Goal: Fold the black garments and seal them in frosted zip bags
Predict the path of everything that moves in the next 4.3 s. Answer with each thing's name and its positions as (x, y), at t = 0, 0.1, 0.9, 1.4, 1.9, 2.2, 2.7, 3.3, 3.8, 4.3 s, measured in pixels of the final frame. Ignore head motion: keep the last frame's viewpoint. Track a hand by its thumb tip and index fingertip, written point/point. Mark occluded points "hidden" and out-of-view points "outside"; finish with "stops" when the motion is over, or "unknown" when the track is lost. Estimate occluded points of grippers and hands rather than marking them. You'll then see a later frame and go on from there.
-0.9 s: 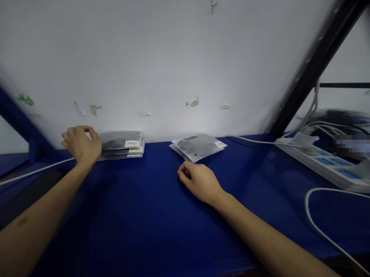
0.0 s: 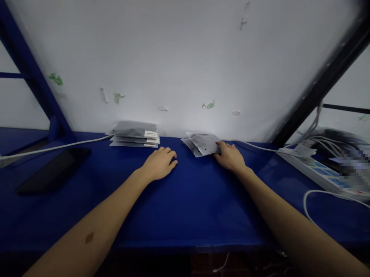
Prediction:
frosted zip bag: (206, 143) (201, 140) (192, 173) (184, 191) (185, 190) (188, 188) (188, 185) (188, 188) (187, 186) (190, 185)
black garment: hidden hidden (193, 172) (184, 195) (186, 194) (189, 192) (189, 188) stops
left hand: (177, 161)/(176, 159) (177, 159)/(176, 157) (178, 162)/(185, 160) (203, 182)/(194, 172) (206, 185)/(198, 164) (203, 177)/(198, 162) (198, 173)/(194, 162) (199, 172)/(195, 163) (199, 174)/(192, 160) (199, 172)/(193, 161)
right hand: (216, 152)/(218, 142) (211, 151)/(214, 146) (198, 148)/(197, 150) (197, 154)/(197, 161) (196, 156)/(200, 164) (195, 156)/(197, 161) (197, 161)/(200, 166) (218, 203)/(224, 217) (204, 160)/(203, 160) (203, 162)/(203, 163)

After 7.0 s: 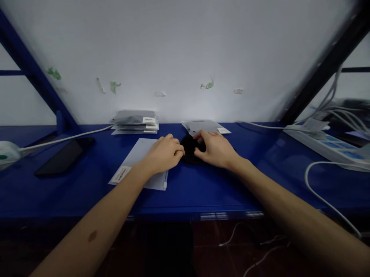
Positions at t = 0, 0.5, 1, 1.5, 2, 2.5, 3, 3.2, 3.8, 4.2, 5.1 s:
black garment: (192, 149) (192, 149) (202, 144) (194, 144) (191, 145) (192, 146) (192, 147) (191, 147) (193, 146) (201, 152) (204, 165)
left hand: (180, 150)/(184, 158) (181, 150)/(184, 158) (193, 152)/(190, 159) (165, 141)/(159, 149) (168, 143)/(165, 145) (165, 141)/(161, 146) (162, 143)/(159, 141) (160, 143)/(159, 140) (161, 139)/(160, 141) (156, 160)/(158, 160) (157, 174)/(156, 185)
right hand: (195, 150)/(194, 140) (193, 153)/(192, 141) (209, 132)/(208, 122) (230, 133)/(234, 124) (220, 137)/(216, 140) (222, 137)/(222, 140) (225, 142)/(218, 135) (226, 140)/(220, 134) (228, 134)/(225, 132) (255, 155)/(252, 152) (261, 178)/(255, 176)

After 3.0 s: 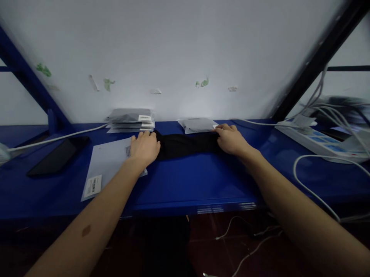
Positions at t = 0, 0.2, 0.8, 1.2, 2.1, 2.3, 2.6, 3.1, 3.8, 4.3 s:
black garment: (188, 145) (187, 144) (189, 144) (196, 149) (199, 161) (199, 164) (204, 166) (205, 168) (198, 166) (199, 167)
left hand: (158, 141)/(155, 139) (156, 141)/(155, 139) (157, 137)/(156, 139) (152, 157)/(154, 157) (153, 171)/(153, 182) (153, 171)/(150, 184) (174, 157)/(172, 160) (182, 153)/(183, 154) (179, 145)/(178, 141) (177, 145)/(177, 139)
right hand: (220, 139)/(213, 132) (221, 137)/(215, 131) (222, 131)/(220, 129) (247, 151)/(245, 148) (252, 172)/(248, 170) (256, 172)/(251, 173) (252, 157)/(247, 150) (238, 152)/(230, 151) (214, 137)/(211, 137) (217, 139)/(214, 139)

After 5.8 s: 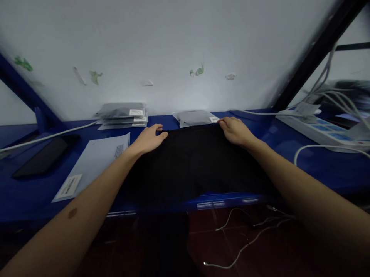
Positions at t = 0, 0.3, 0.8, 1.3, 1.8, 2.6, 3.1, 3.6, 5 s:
black garment: (195, 162) (193, 163) (194, 161) (194, 160) (193, 155) (194, 162) (194, 156) (194, 156) (187, 139)
left hand: (166, 132)/(165, 125) (165, 128)/(165, 130) (162, 127)/(163, 128) (164, 131)/(169, 128) (162, 122)/(165, 121) (172, 140)/(171, 141) (170, 133)/(168, 132) (170, 137)/(168, 136) (140, 132)/(140, 134)
right hand: (219, 122)/(218, 126) (217, 124)/(216, 126) (220, 120)/(221, 121) (223, 120)/(218, 117) (227, 115)/(223, 116) (217, 129)/(216, 132) (221, 128)/(216, 129) (220, 130)/(216, 132) (235, 120)/(231, 120)

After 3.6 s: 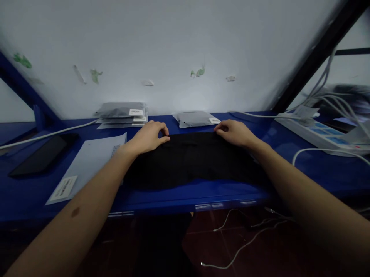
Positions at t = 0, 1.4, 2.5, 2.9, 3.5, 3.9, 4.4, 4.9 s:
black garment: (193, 158) (185, 141) (183, 142) (183, 143) (183, 143) (182, 143) (181, 143) (201, 144)
left hand: (169, 138)/(167, 137) (139, 132)/(138, 135) (139, 138)/(139, 139) (139, 138)/(139, 140) (140, 138)/(141, 140) (139, 132)/(141, 133) (199, 167)/(191, 158) (209, 178)/(202, 175)
right hand: (219, 132)/(215, 133) (234, 123)/(230, 123) (223, 133)/(222, 134) (223, 133)/(222, 135) (225, 131)/(225, 132) (224, 133)/(223, 131) (223, 131)/(221, 128) unknown

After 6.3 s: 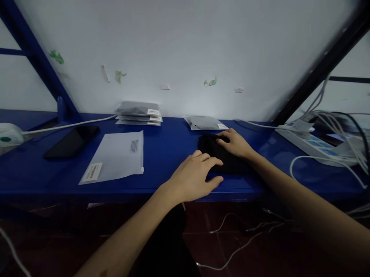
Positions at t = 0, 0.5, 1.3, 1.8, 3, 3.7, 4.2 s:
frosted zip bag: (117, 156) (117, 156) (121, 151) (172, 135) (172, 136) (167, 134) (164, 138)
black garment: (220, 154) (220, 155) (212, 157) (213, 157) (213, 159) (192, 155) (188, 153)
left hand: (223, 178)/(223, 166) (215, 167)/(213, 170) (150, 155)/(140, 150) (178, 147)/(179, 145) (175, 144)/(176, 145) (171, 146)/(173, 148) (169, 142)/(172, 143)
right hand: (217, 139)/(214, 137) (216, 136)/(216, 141) (212, 142)/(212, 141) (214, 144)/(212, 140) (215, 143)/(208, 140) (191, 135)/(181, 133) (189, 145)/(190, 143)

